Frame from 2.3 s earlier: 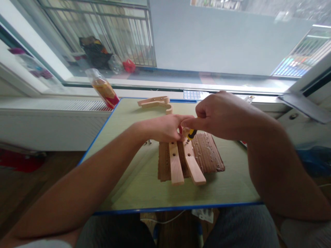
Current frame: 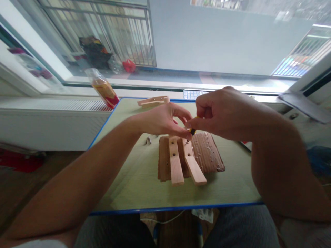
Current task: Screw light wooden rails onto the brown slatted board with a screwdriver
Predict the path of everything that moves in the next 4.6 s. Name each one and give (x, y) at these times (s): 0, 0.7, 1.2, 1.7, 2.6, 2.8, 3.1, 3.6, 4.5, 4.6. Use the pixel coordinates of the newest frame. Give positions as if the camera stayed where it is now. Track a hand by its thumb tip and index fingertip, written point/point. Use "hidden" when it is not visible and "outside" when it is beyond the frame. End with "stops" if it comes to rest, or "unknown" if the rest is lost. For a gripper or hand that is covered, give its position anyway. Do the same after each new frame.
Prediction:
left hand: (193, 139)/(194, 132) (190, 136)/(193, 135) (192, 141)/(193, 133) (191, 136)/(192, 133) (183, 139)/(198, 130) (185, 140)/(199, 128) (184, 140)/(193, 132) stops
right hand: (192, 122)/(207, 123) (195, 129)/(189, 125) (193, 125)/(203, 123) (188, 130)/(196, 121) (192, 127)/(204, 124) (189, 128)/(207, 125) (188, 126)/(204, 123) (196, 131)/(194, 130) unknown

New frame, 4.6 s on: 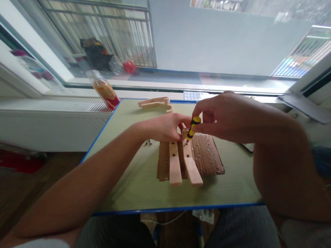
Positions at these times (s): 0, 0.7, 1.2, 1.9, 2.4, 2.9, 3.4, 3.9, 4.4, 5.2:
yellow and black screwdriver: (193, 128) (193, 128) (194, 130) (193, 128) (194, 132) (194, 130) (194, 129) (190, 130) (220, 118) (232, 136)
left hand: (183, 141)/(193, 135) (182, 141)/(192, 134) (186, 143)/(192, 133) (191, 142)/(192, 141) (189, 145)/(192, 140) (189, 143)/(191, 141) (189, 144)/(190, 142) (183, 142)/(189, 137) (160, 126)/(162, 124) (153, 132)/(156, 136)
right hand: (197, 127)/(200, 128) (201, 128)/(198, 129) (194, 128)/(207, 127) (195, 131)/(197, 125) (195, 128)/(208, 127) (197, 133)/(197, 132) (193, 132)/(193, 127) (186, 129)/(202, 128) (210, 123)/(213, 122) (230, 134)/(231, 137)

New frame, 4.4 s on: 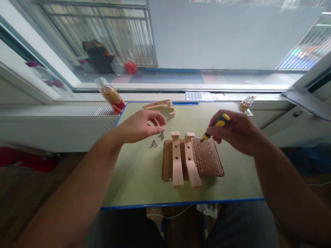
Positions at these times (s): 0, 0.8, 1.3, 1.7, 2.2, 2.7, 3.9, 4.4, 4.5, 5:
yellow and black screwdriver: (216, 127) (228, 141) (228, 143) (224, 140) (222, 143) (222, 145) (203, 142) (201, 141) (200, 141) (197, 144)
small metal screw: (153, 144) hidden hidden (161, 132) (194, 153) (195, 156) (191, 158) stops
left hand: (165, 133)/(166, 130) (158, 137)/(161, 140) (164, 135)/(164, 136) (166, 131)/(166, 127) (190, 156)/(196, 155) (194, 157)/(198, 160) (193, 160)/(195, 162) (191, 159)/(194, 161) (191, 159)/(194, 162) (189, 161)/(191, 163)
right hand: (207, 133)/(211, 131) (226, 139)/(227, 141) (225, 140)/(226, 144) (220, 139)/(222, 141) (217, 143)/(219, 144) (217, 145)/(219, 145) (195, 145)/(200, 146) (194, 145)/(199, 145) (193, 145)/(199, 145) (191, 149)/(198, 148)

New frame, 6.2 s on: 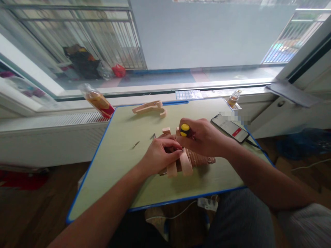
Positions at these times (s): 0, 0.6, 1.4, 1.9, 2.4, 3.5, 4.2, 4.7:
left hand: (183, 151)/(184, 152) (185, 151)/(186, 151) (184, 153)/(183, 155) (184, 152)/(183, 152) (189, 149)/(185, 145) (191, 143)/(192, 137) (191, 147)/(188, 139) (189, 141)/(189, 137)
right hand: (179, 140)/(185, 138) (183, 141)/(187, 139) (177, 144)/(182, 142) (175, 149)/(190, 145) (188, 139)/(181, 130) (193, 128)/(184, 125) (187, 134)/(196, 131) (194, 127)/(187, 130)

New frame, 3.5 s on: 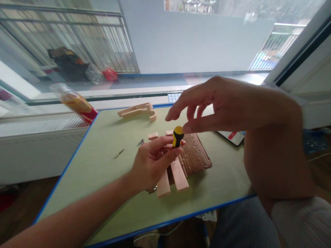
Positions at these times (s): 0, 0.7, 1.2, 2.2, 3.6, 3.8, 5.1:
left hand: (182, 150)/(183, 142) (183, 155)/(179, 146) (180, 148)/(180, 143) (174, 150)/(176, 145) (173, 152)/(175, 145) (177, 159)/(173, 146) (178, 158)/(174, 143)
right hand: (183, 131)/(170, 126) (176, 140)/(188, 135) (184, 129)/(175, 134) (177, 136)/(169, 142) (174, 141)/(179, 137) (171, 142)/(182, 134) (170, 139)/(188, 132)

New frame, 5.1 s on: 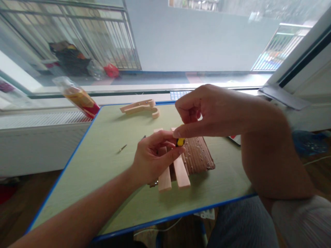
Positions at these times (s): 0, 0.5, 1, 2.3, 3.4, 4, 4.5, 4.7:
left hand: (184, 154)/(180, 139) (183, 150)/(180, 139) (180, 149)/(182, 140) (182, 148)/(184, 139) (181, 147)/(181, 140) (185, 153)/(180, 142) (182, 150)/(181, 140) (181, 149)/(181, 141)
right hand: (179, 133)/(198, 127) (189, 134)/(179, 130) (187, 134)/(182, 134) (184, 132)/(182, 133) (185, 132)/(180, 132) (180, 137)/(190, 130) (190, 133)/(183, 135) (184, 137)/(188, 131)

